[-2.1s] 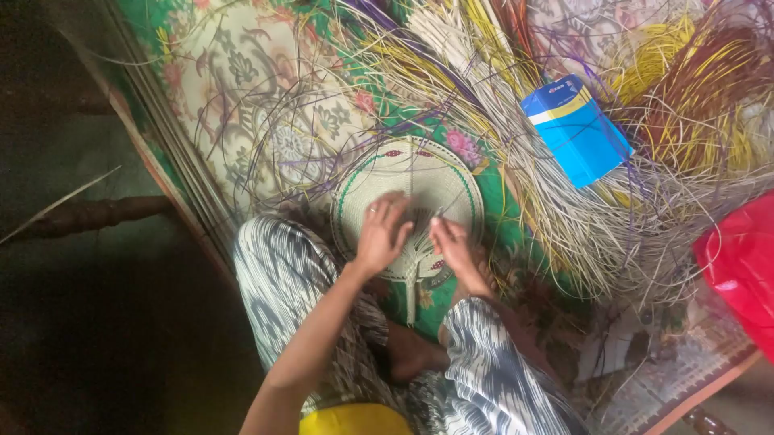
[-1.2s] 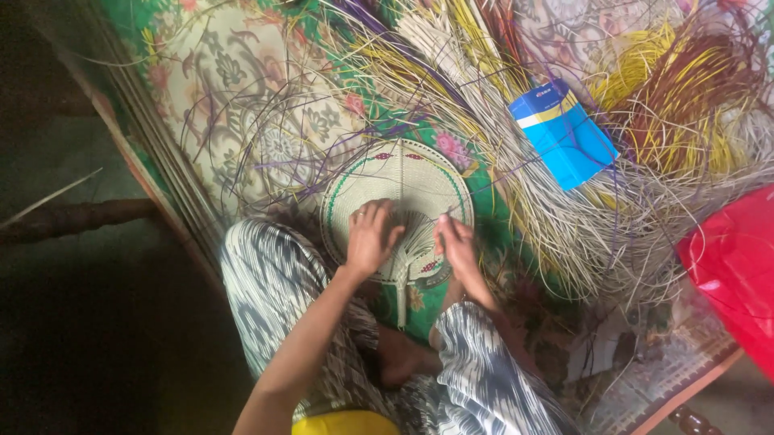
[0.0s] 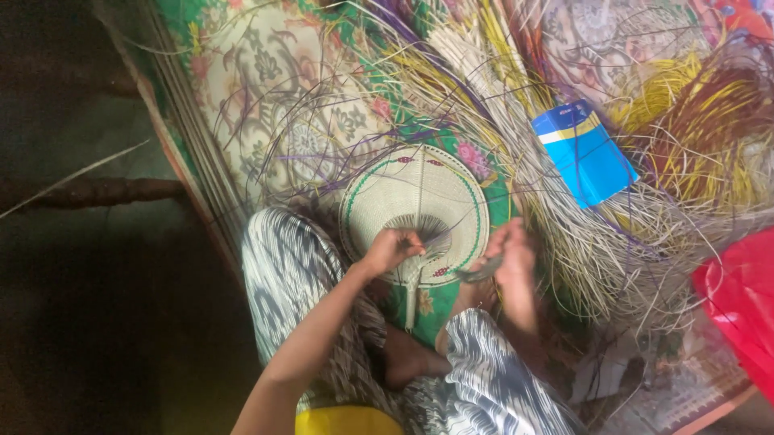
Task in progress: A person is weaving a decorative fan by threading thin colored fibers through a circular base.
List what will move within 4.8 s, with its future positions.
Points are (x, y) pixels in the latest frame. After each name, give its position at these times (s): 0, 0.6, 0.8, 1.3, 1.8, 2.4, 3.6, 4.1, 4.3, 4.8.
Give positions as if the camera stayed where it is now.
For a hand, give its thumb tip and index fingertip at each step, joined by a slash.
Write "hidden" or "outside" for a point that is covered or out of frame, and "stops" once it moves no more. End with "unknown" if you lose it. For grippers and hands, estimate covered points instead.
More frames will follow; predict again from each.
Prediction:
small curved blade: (480, 272) (495, 262) (466, 280) (464, 287) (526, 262) (450, 297) (449, 294) (447, 294) (446, 292) (446, 282)
thin purple fiber strand: (450, 232) (465, 234) (441, 232) (441, 242) (460, 227) (441, 240) (438, 233) (437, 239) (440, 238) (433, 223)
left hand: (422, 253)/(420, 249) (425, 248)/(422, 244) (424, 238)/(422, 233) (427, 245)/(425, 242) (415, 228)/(412, 227) (432, 249)/(431, 248) (424, 240)/(428, 241) (425, 246)/(431, 241) (419, 244)/(426, 243) (359, 193)/(361, 168)
right hand: (526, 214)/(496, 235) (556, 223)/(529, 231) (484, 225)/(478, 245) (456, 243)/(453, 245) (585, 233)/(563, 239) (447, 234)/(441, 253) (434, 241)/(435, 245) (451, 233)/(440, 254) (464, 227)/(449, 253) (460, 226)/(448, 244)

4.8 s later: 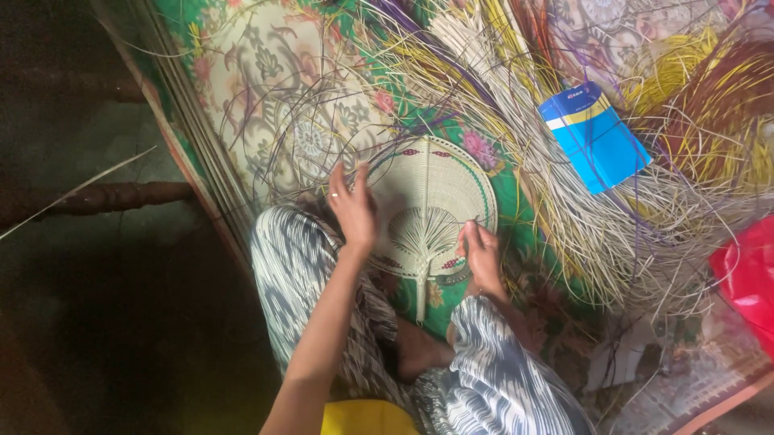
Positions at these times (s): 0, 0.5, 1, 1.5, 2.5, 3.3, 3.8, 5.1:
small curved blade: (456, 277) (446, 283) (449, 294) (462, 293) hidden hidden hidden (440, 280)
thin purple fiber strand: (441, 217) (439, 237) (441, 237) (441, 239) (420, 223) (423, 245) (414, 233) (429, 226)
left hand: (366, 189)/(368, 165) (438, 241)/(441, 238) (438, 245)/(442, 235) (439, 243)/(440, 239) (400, 208)/(403, 197) (426, 263)/(423, 254) (416, 220)/(416, 217) (428, 228)/(434, 225)
right hand: (469, 221)/(457, 238) (447, 231)/(436, 247) (451, 234)/(436, 244) (447, 237)/(446, 261) (431, 252)/(440, 257) (423, 280)/(435, 283) (414, 290)/(429, 278) (431, 224)/(427, 241)

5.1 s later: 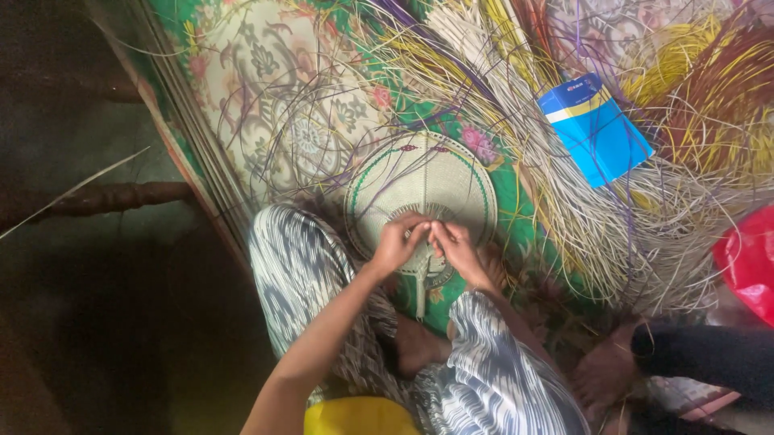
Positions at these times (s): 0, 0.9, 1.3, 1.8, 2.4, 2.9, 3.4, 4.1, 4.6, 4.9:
small curved blade: (441, 278) (456, 267) (443, 285) (447, 283) (463, 273) (449, 285) (481, 254) (488, 258) (453, 271) (448, 263)
thin purple fiber strand: (429, 222) (430, 206) (439, 228) (446, 223) (433, 209) (442, 228) (421, 200) (417, 193) (343, 209) (395, 152)
left hand: (429, 225)/(435, 221) (384, 200)/(387, 197) (432, 231)/(434, 231) (438, 229)/(443, 214) (386, 207)/(384, 204) (433, 229)/(432, 231) (318, 172)/(327, 176) (390, 221)/(388, 215) (278, 143)/(282, 146) (330, 151)/(342, 158)
right hand: (431, 220)/(428, 238) (485, 208)/(464, 233) (446, 223)/(436, 247) (455, 220)/(444, 243) (498, 212)/(476, 234) (454, 222)/(444, 245) (545, 212)/(515, 219) (533, 226)/(525, 220) (479, 228)/(469, 230) (472, 226)/(468, 218)

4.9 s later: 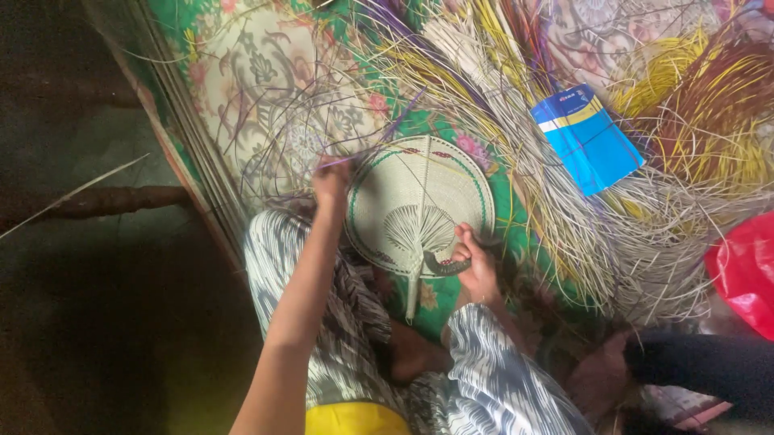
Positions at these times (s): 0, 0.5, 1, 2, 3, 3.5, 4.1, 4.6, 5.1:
small curved blade: (444, 267) (444, 229) (447, 213) (441, 231) hidden hidden hidden hidden hidden
folded white paper: hidden hidden hidden (546, 155) (491, 171) (499, 131) (471, 184) (461, 197) (463, 190)
thin purple fiber strand: (393, 157) (417, 191) (420, 186) (415, 170) hidden hidden hidden hidden hidden
left hand: (330, 155)/(342, 163) (417, 208)/(427, 195) (387, 185)/(384, 184) (384, 182)/(379, 185) (471, 145)/(473, 134) (471, 151)/(466, 148) (415, 160)/(415, 140) (416, 179)/(401, 145) (414, 181)/(402, 140)
right hand: (468, 231)/(463, 223) (455, 193)/(454, 194) (467, 185)/(467, 181) (459, 199)/(463, 182) (535, 265)/(546, 257) (511, 282)/(534, 268) (520, 198)/(527, 194) (511, 200)/(529, 184) (516, 202)/(526, 183)

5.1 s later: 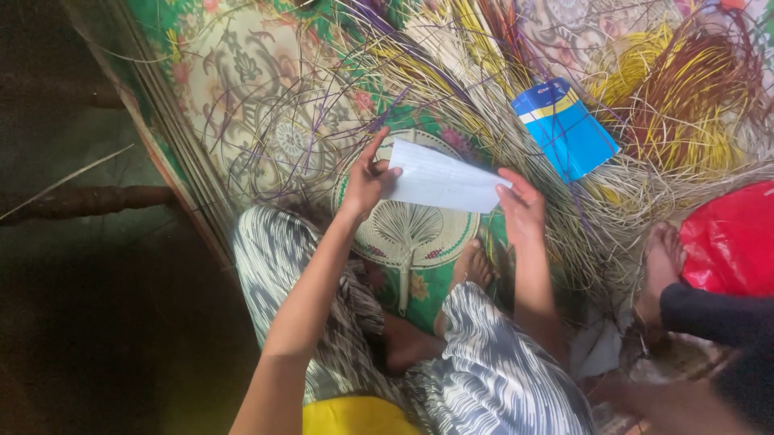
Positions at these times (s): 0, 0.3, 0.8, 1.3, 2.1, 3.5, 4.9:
folded white paper: (445, 179) (446, 183) (443, 181) (446, 182) (402, 176) (413, 161) (409, 139)
left hand: (397, 171)/(384, 132) (404, 171)/(407, 157) (401, 170)/(404, 156) (401, 174)/(402, 160) (364, 182)/(361, 176) (381, 172)/(377, 163) (375, 147)/(361, 120)
right hand: (496, 188)/(504, 169) (495, 188)/(504, 166) (493, 182)/(499, 166) (494, 179)/(496, 166) (468, 177)/(471, 165) (469, 73)/(464, 72) (425, 212)/(428, 190)

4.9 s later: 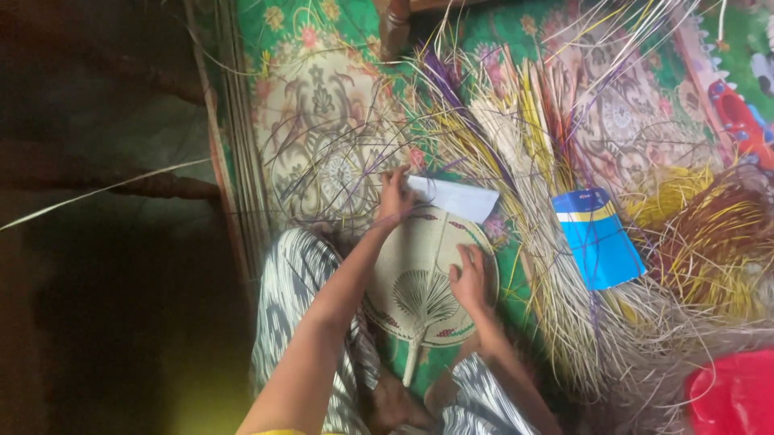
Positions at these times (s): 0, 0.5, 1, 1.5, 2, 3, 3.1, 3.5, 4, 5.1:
round woven hand fan: (429, 275) (429, 275) (448, 265) (436, 264) (430, 262) (437, 262) stops
folded white paper: (452, 197) (425, 212) (421, 167) (417, 173) (408, 177) (415, 181) stops
thin purple fiber strand: hidden (428, 217) (443, 255) (435, 242) (432, 243) (418, 285) (415, 284) (419, 299) (454, 271) (453, 265)
left hand: (415, 195)/(408, 167) (390, 213)/(372, 191) (388, 184)/(376, 165) (373, 185)/(371, 170) (370, 191)/(382, 177) (445, 272)/(444, 267) (436, 278)/(436, 275) (441, 296)/(437, 296) (426, 260)/(428, 264) (397, 248)/(394, 243)
right hand: (449, 267)/(456, 247) (479, 224)/(488, 220) (514, 246)/(523, 229) (509, 239)/(502, 222) (502, 236)/(495, 220) (452, 271)/(442, 250) (452, 283)/(440, 264) (455, 288)/(453, 286) (534, 285)/(548, 279) (573, 311)/(575, 302)

